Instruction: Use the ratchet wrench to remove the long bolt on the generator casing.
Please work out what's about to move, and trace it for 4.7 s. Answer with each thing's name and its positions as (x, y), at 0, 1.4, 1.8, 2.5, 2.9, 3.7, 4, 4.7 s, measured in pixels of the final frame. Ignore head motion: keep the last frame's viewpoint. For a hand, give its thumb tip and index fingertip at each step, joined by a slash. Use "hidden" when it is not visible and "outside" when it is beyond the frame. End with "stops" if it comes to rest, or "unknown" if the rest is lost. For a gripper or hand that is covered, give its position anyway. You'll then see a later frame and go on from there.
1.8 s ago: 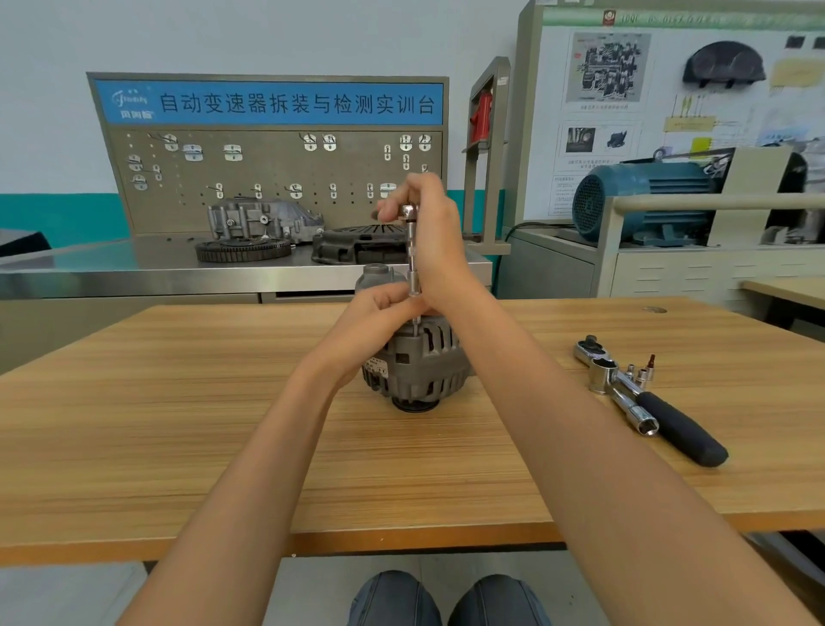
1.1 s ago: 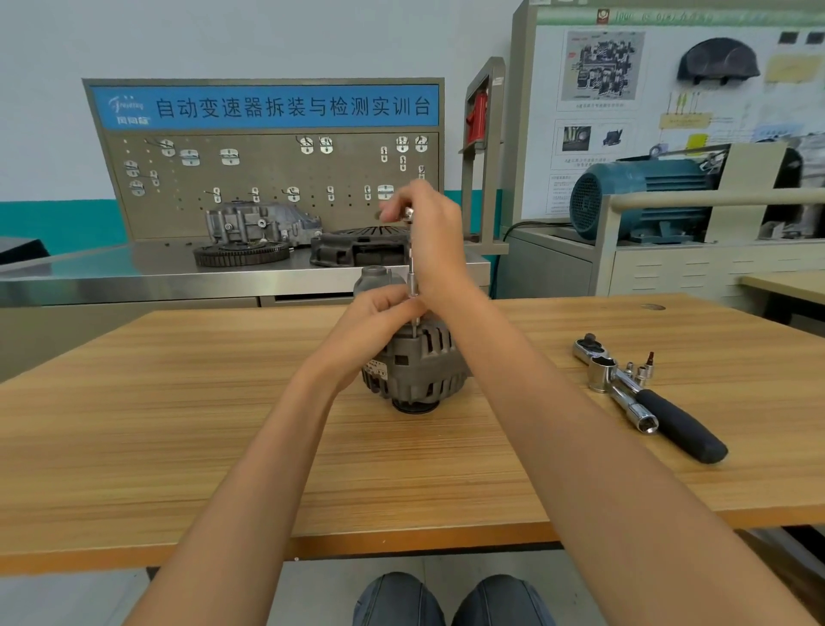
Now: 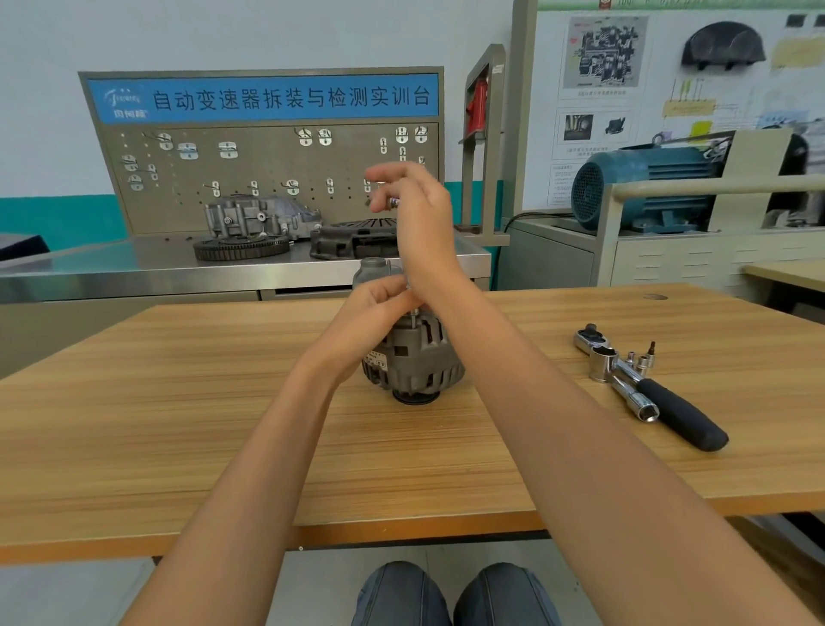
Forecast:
red-handled ratchet wrench with extension bar: (394, 204) (403, 212) (468, 202) (401, 207) (466, 202) (490, 203) (412, 201) (481, 203)
left hand: (431, 285)/(448, 298) (432, 287)/(444, 299) (409, 307)/(412, 317) (429, 290)/(447, 305) (409, 305)/(413, 314) (409, 308)/(415, 314) (419, 293)/(434, 314) (405, 307)/(409, 312)
right hand: (393, 196)/(368, 185) (393, 197)/(372, 189) (400, 183)/(399, 194) (396, 189)/(387, 205) (381, 205)/(389, 204) (389, 212)/(398, 204) (392, 187)/(391, 210) (387, 211)/(399, 200)

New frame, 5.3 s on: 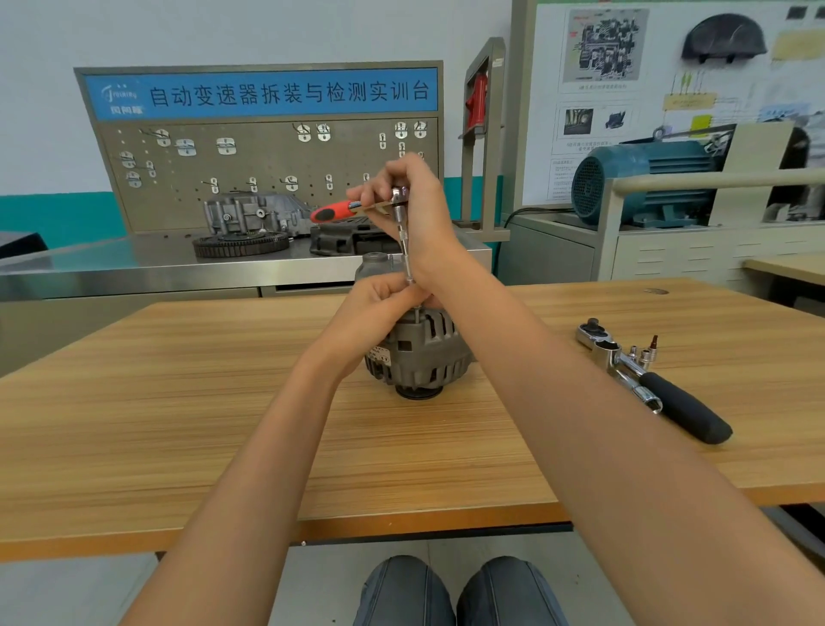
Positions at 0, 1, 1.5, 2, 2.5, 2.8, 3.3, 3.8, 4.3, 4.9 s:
red-handled ratchet wrench with extension bar: (401, 209) (401, 207) (478, 195) (444, 218) (435, 211) (410, 207) (393, 196) (498, 217) (415, 279) (482, 197)
left hand: (433, 278)/(445, 295) (432, 280)/(446, 294) (416, 300)/(422, 315) (440, 297)/(453, 278) (435, 295)/(447, 278) (434, 292)/(446, 296) (428, 295)/(445, 290) (431, 297)/(447, 295) (430, 290)/(446, 285) (419, 309)/(409, 329)
right hand: (384, 171)/(381, 194) (391, 170)/(380, 198) (407, 175)/(405, 190) (436, 184)/(436, 196) (425, 172)/(426, 192) (396, 171)/(399, 194) (387, 182)/(384, 201) (412, 198)/(422, 193) (388, 182)/(390, 203) (395, 206)/(400, 194)

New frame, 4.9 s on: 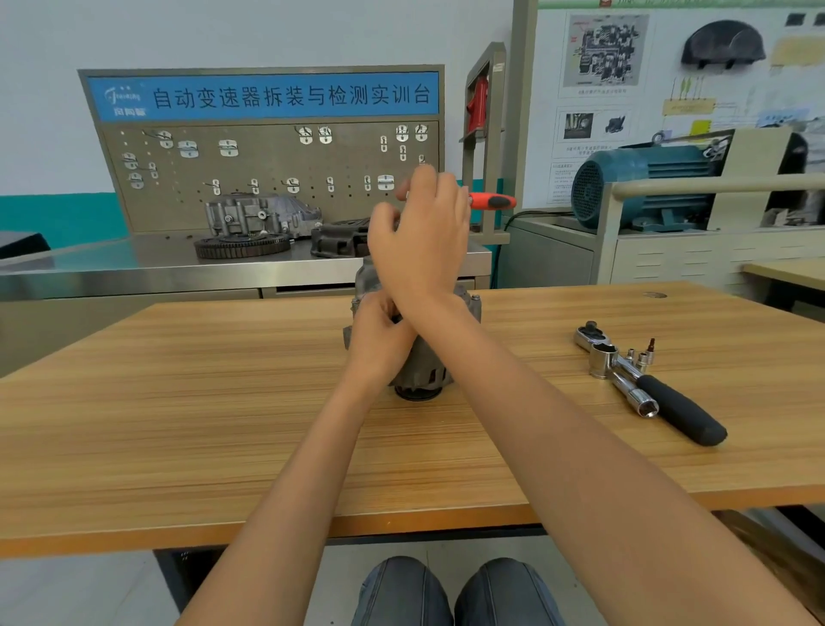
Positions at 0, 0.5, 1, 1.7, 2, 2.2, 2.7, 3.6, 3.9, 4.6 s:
red-handled ratchet wrench with extension bar: (481, 201) (455, 244) (421, 268) (412, 283) (421, 212) (414, 201) stops
left hand: (418, 311)/(408, 331) (431, 286)/(442, 274) (430, 282)/(447, 276) (427, 287)/(426, 303) (432, 290)/(448, 295) (427, 298)/(428, 323) (422, 289)/(442, 295) (420, 295)/(440, 296) (420, 300)/(436, 308) (425, 290)/(440, 304)
right hand: (395, 210)/(400, 198) (460, 211)/(454, 217) (410, 185)/(408, 206) (393, 190)/(382, 209) (414, 172)/(404, 200) (394, 190)/(384, 210) (400, 187)/(383, 208) (395, 186)/(378, 211) (404, 183)/(390, 201) (404, 187)/(391, 207)

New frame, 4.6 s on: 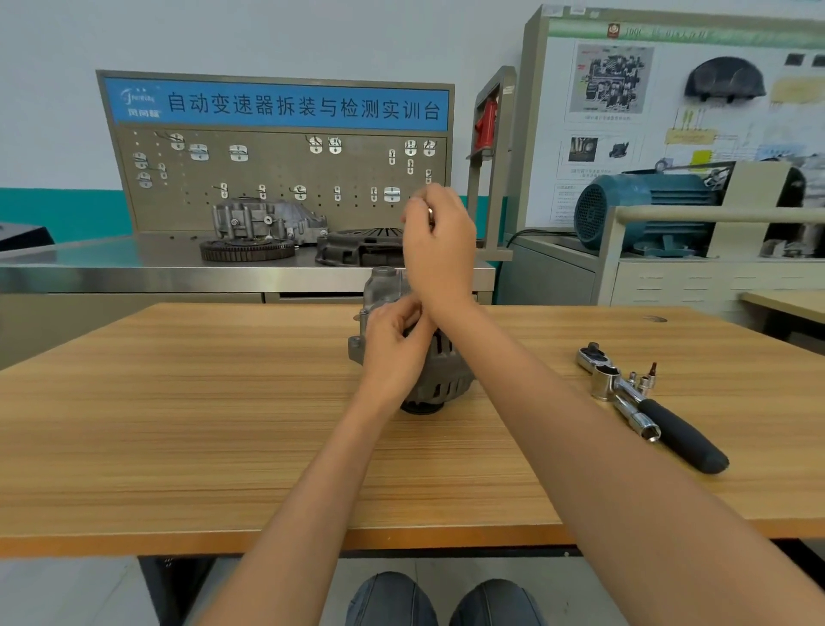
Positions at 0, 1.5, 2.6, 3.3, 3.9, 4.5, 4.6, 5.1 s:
red-handled ratchet wrench with extension bar: (431, 214) (385, 213) (429, 222) (426, 224) (425, 300) (494, 212) (478, 210) (488, 209)
left hand: (434, 304)/(449, 319) (436, 296)/(454, 311) (436, 295)/(437, 322) (433, 296)/(443, 317) (440, 294)/(448, 313) (425, 324)/(441, 337) (431, 310)/(444, 323) (417, 322)/(418, 336)
right hand: (419, 203)/(407, 222) (415, 185)/(408, 217) (434, 184)/(413, 216) (434, 182)/(410, 213) (437, 198)/(427, 176) (425, 185)/(418, 193) (428, 184)/(409, 193) (420, 195)/(408, 195)

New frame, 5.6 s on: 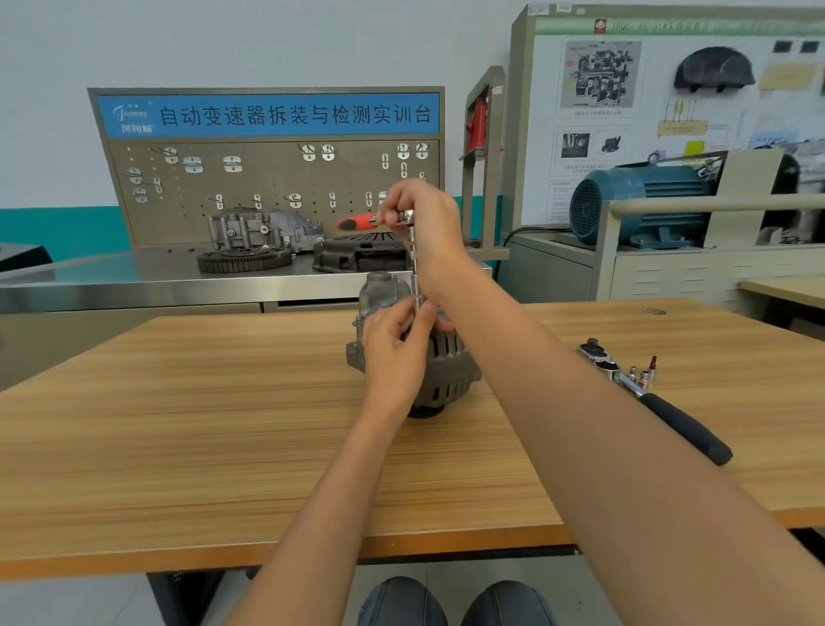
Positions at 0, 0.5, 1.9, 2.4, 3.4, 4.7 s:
red-handled ratchet wrench with extension bar: (410, 226) hidden (384, 216) (418, 305) (469, 208) (468, 216)
left hand: (425, 297)/(447, 317) (426, 305)/(436, 323) (431, 298)/(446, 312) (434, 302)/(441, 324) (430, 317)/(432, 335) (425, 317)/(419, 342)
right hand: (401, 215)/(387, 205) (411, 199)/(386, 214) (404, 209)/(398, 215) (413, 201)/(407, 221) (413, 190)/(398, 218) (416, 194)/(397, 213)

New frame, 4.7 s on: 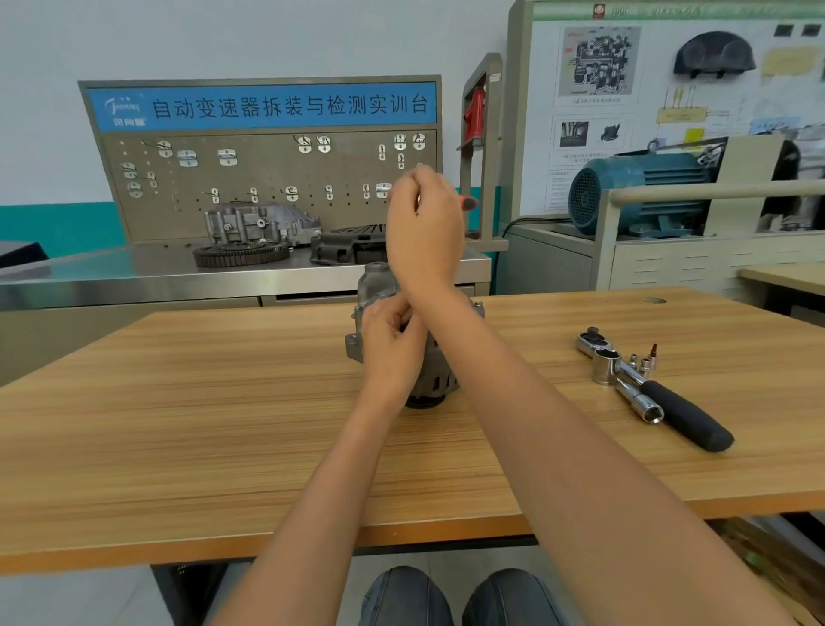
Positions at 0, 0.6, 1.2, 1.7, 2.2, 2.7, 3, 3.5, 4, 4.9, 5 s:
red-handled ratchet wrench with extension bar: (467, 203) (480, 202) (484, 198) (433, 204) (383, 210) (434, 202) (465, 197) (438, 205) (412, 213) (457, 191) (412, 289)
left hand: (424, 306)/(419, 332) (423, 311)/(428, 329) (425, 313)/(433, 328) (422, 306)/(427, 329) (423, 288)/(428, 311) (426, 295)/(436, 313) (423, 311)/(430, 325) (422, 297)/(442, 318) (425, 290)/(445, 305) (422, 301)/(439, 314) (425, 289)/(443, 305)
right hand: (413, 181)/(394, 201) (415, 178)/(398, 199) (412, 185)/(398, 195) (410, 187)/(388, 203) (401, 193)/(391, 203) (407, 188)/(396, 205) (413, 188)/(392, 204) (400, 191)/(385, 204) (399, 191)/(390, 191) (386, 186)/(370, 208) (386, 191)/(361, 207)

